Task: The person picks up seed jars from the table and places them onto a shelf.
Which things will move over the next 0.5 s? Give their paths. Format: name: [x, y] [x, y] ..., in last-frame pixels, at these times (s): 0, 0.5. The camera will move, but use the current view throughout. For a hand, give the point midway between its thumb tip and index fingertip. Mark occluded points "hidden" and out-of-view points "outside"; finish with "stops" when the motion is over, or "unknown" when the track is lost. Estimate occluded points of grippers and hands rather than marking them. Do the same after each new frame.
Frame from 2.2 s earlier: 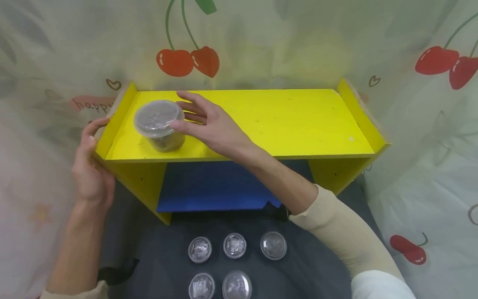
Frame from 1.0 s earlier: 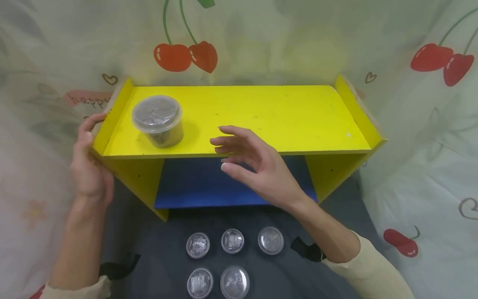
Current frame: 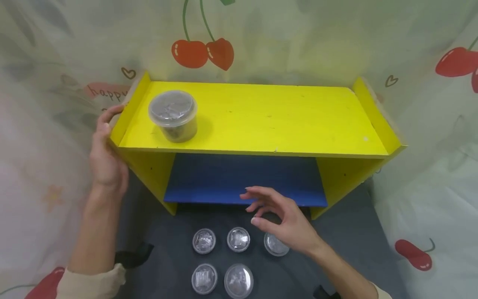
right hand: [249, 203] [251, 219]

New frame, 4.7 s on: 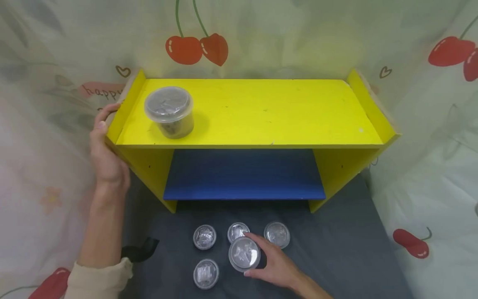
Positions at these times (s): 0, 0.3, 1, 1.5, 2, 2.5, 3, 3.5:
large clear lidded seed jar: [245, 254] [249, 240] [256, 222] [255, 214] [257, 200] [255, 192] [261, 158] [263, 136]
right hand: [244, 249] [250, 236] [256, 217] [254, 210] [256, 198] [254, 191] [261, 156] [262, 132]

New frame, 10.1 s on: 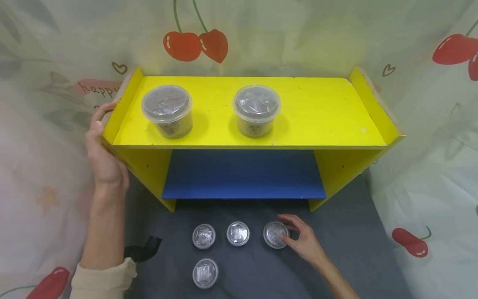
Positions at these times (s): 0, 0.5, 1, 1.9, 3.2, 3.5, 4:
large clear lidded seed jar: [276, 235] [277, 235] [276, 234] [277, 233] [290, 217] [294, 214] [303, 206]
right hand: [277, 223] [275, 226] [273, 228] [274, 228] [290, 212] [294, 210] [308, 200]

